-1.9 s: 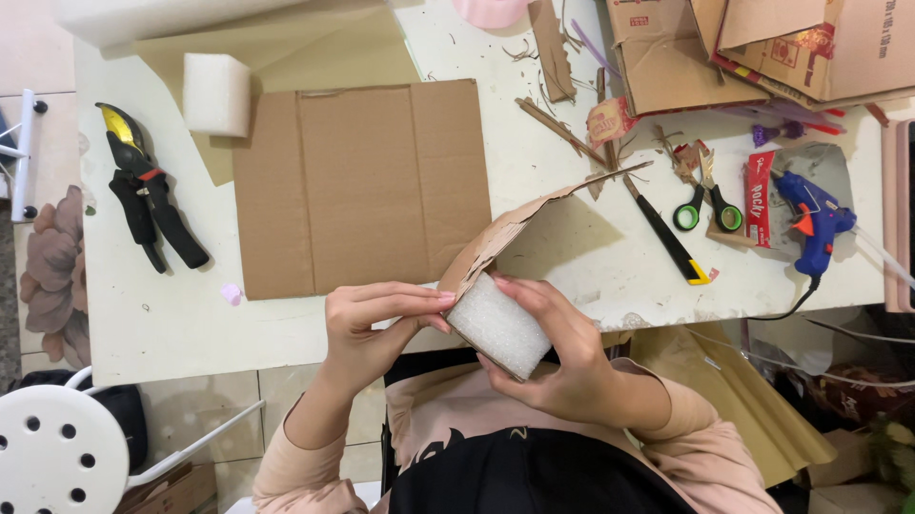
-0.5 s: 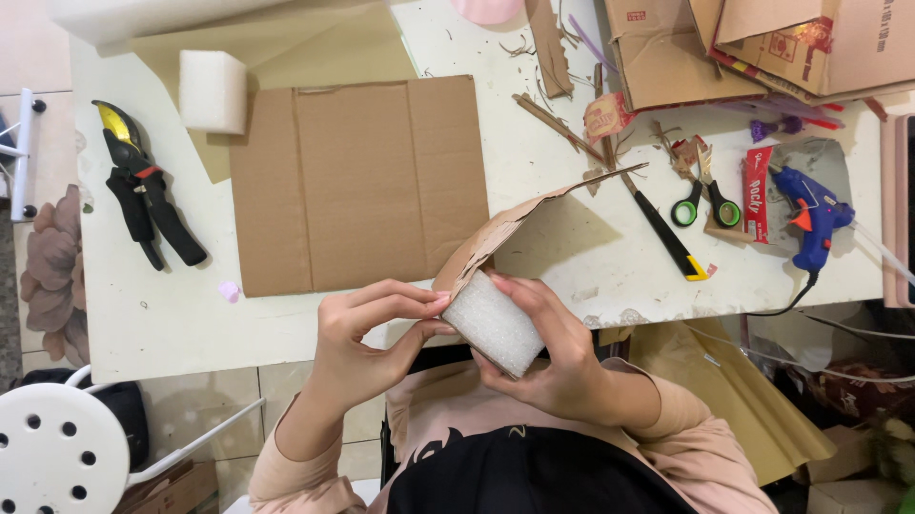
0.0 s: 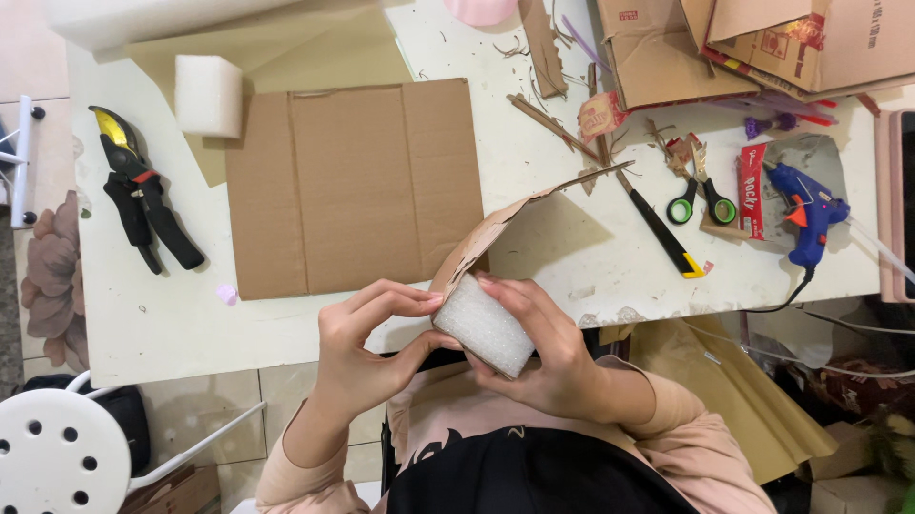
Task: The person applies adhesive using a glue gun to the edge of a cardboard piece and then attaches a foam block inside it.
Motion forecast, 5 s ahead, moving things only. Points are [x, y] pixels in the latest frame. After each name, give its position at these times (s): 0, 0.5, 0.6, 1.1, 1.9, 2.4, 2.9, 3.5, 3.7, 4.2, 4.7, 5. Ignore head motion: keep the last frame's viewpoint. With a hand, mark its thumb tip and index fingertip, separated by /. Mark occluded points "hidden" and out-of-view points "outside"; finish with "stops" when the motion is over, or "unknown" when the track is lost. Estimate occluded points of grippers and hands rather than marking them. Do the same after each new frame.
folded cardboard piece: [483, 238] [479, 223] [480, 223] [482, 233] [485, 233] [483, 241] [481, 243] [484, 237] [487, 233] [491, 220] [498, 243] [509, 268]
white foam block: [485, 324] [538, 299] [541, 299] [538, 310] [532, 311] [505, 325] [502, 328] [497, 330] [492, 326] [585, 276] [593, 299] [581, 308]
left hand: [459, 341]/[443, 316] [501, 345]/[483, 296] [505, 342]/[485, 295] [504, 351]/[482, 298] [497, 360]/[480, 290] [466, 362]/[450, 277] [463, 363]/[448, 278] [454, 365]/[457, 278] [449, 365]/[453, 276] [513, 338]/[457, 251] [531, 359]/[475, 240] [538, 359]/[485, 244]
right hand: [473, 359]/[483, 293] [536, 360]/[536, 271] [543, 362]/[538, 273] [540, 364]/[536, 285] [527, 365]/[534, 283] [487, 375]/[512, 295] [485, 378]/[512, 300] [484, 379]/[510, 306] [475, 374]/[503, 303] [564, 348]/[567, 245] [604, 367]/[578, 272] [598, 372]/[569, 278]

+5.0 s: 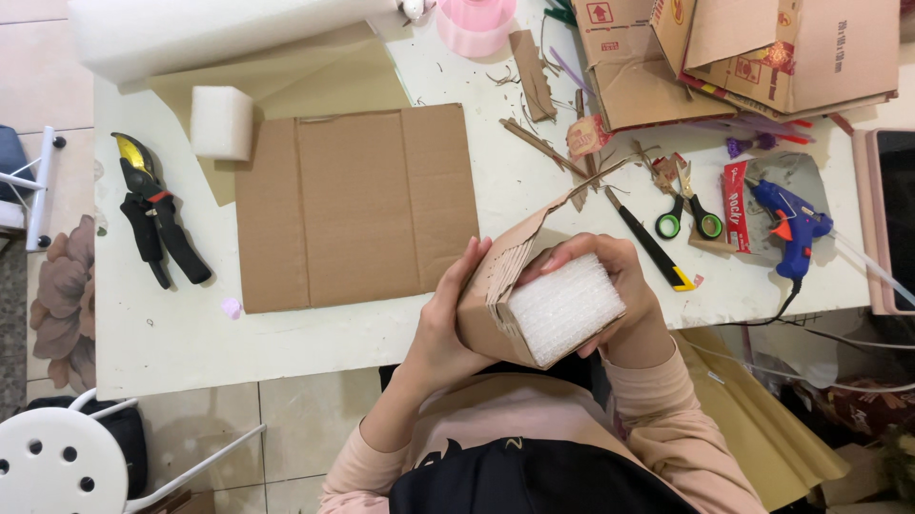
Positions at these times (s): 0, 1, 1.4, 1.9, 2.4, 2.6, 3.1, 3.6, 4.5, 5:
folded cardboard piece: [497, 271] [477, 240] [480, 251] [533, 254] [548, 258] [553, 245] [521, 261] [520, 273] [518, 292] [520, 294]
white foam block: [565, 307] [520, 304] [496, 310] [505, 304] [504, 298] [476, 275] [450, 241] [465, 249] [466, 264] [475, 264]
left hand: [527, 360]/[475, 249] [520, 382]/[469, 249] [525, 372]/[471, 241] [535, 360]/[509, 261] [536, 340]/[509, 264] [511, 322]/[481, 249] [461, 277]/[459, 235] [491, 289]/[471, 239] [502, 300]/[467, 246] [507, 301]/[475, 245]
right hand: [582, 367]/[553, 279] [521, 359]/[520, 275] [508, 366]/[520, 278] [517, 349]/[545, 272] [531, 325]/[549, 284] [532, 317]/[562, 277] [562, 299]/[565, 252] [553, 280]/[527, 249] [583, 348]/[522, 256] [565, 325]/[529, 255]

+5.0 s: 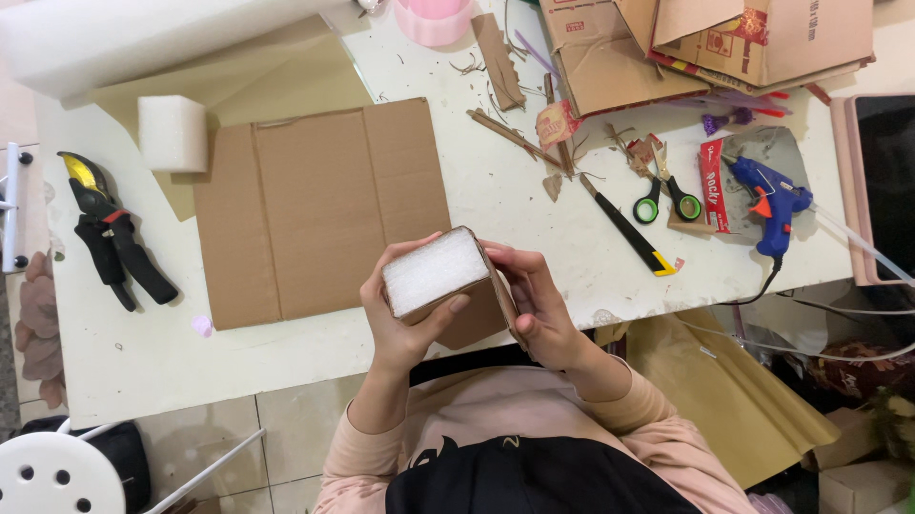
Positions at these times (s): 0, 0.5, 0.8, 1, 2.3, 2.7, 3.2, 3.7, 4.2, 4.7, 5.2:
folded cardboard piece: [483, 300] [498, 277] [487, 268] [496, 264] [510, 220] [510, 233] [487, 235] [489, 230] [494, 242] [497, 246] [525, 210]
white foam block: [435, 271] [437, 284] [413, 290] [426, 283] [480, 291] [454, 293] [396, 236] [409, 202] [430, 211] [434, 215] [455, 223]
blue hot glue gun: [773, 196] [773, 196] [773, 196] [773, 196] [773, 196] [773, 196] [773, 196] [784, 186] [836, 186] [853, 188] [684, 241]
left hand: [470, 308]/[435, 250] [475, 327]/[435, 257] [452, 344]/[417, 259] [458, 336]/[426, 253] [502, 355]/[439, 227] [509, 339]/[414, 248] [411, 278]/[379, 201] [422, 239]/[398, 154] [433, 229]/[428, 197] [435, 227]/[431, 206] [478, 266]/[435, 191]
right hand: [528, 330]/[492, 257] [498, 338]/[499, 249] [540, 309]/[537, 261] [545, 296]/[541, 265] [505, 348]/[546, 270] [483, 354]/[510, 292] [795, 222]/[813, 219] [766, 210]/[785, 226] [801, 217]/[816, 229] [810, 217]/[829, 231] [643, 266]/[692, 265]

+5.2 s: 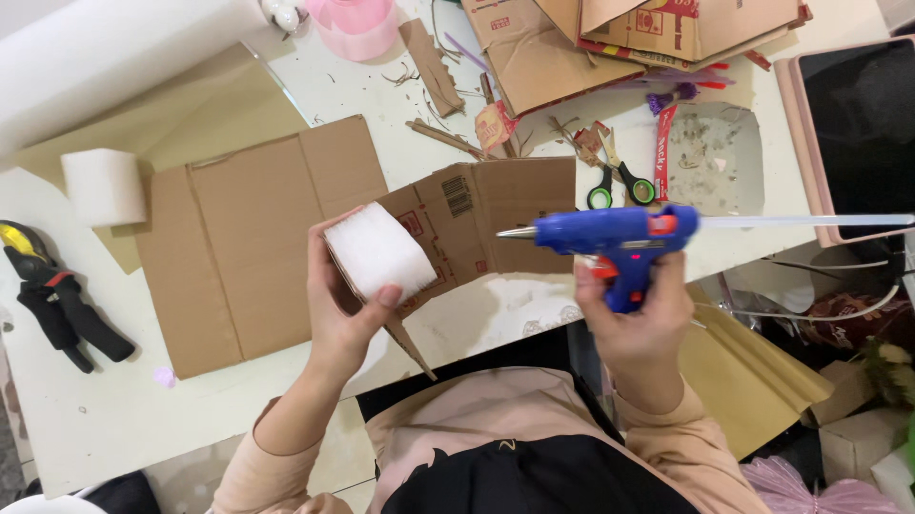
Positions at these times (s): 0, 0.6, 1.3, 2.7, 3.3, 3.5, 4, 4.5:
folded cardboard piece: [450, 231] [457, 258] [455, 262] [450, 261] [448, 264] stops
white foam block: [379, 254] [393, 286] [386, 285] [374, 283] stops
blue hot glue gun: [618, 240] [508, 230] stops
left hand: [403, 299]/[359, 221] [409, 343]/[371, 245] [392, 338]/[365, 243] [380, 335]/[352, 243] [384, 337]/[353, 247] [388, 337]/[354, 248] [385, 336]/[352, 246] [378, 330]/[351, 247]
right hand: [582, 270]/[630, 263] [502, 261]/[535, 256] [502, 267]/[530, 245] [515, 272]/[540, 246] [515, 268]/[542, 247] [506, 269]/[541, 248] [519, 267]/[549, 237] [522, 270]/[547, 243]

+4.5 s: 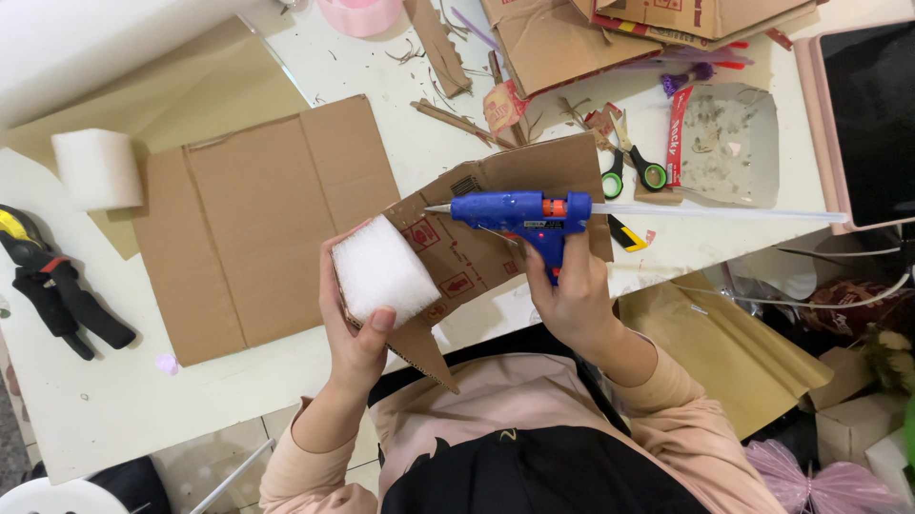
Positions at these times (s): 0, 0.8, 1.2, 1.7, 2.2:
blue hot glue gun: [525, 217] [521, 206] [544, 200] [517, 216] [545, 212]
right hand: [536, 257]/[563, 229] [524, 240]/[555, 212] [546, 241]/[571, 216] [523, 255]/[553, 225] [544, 250]/[571, 226]

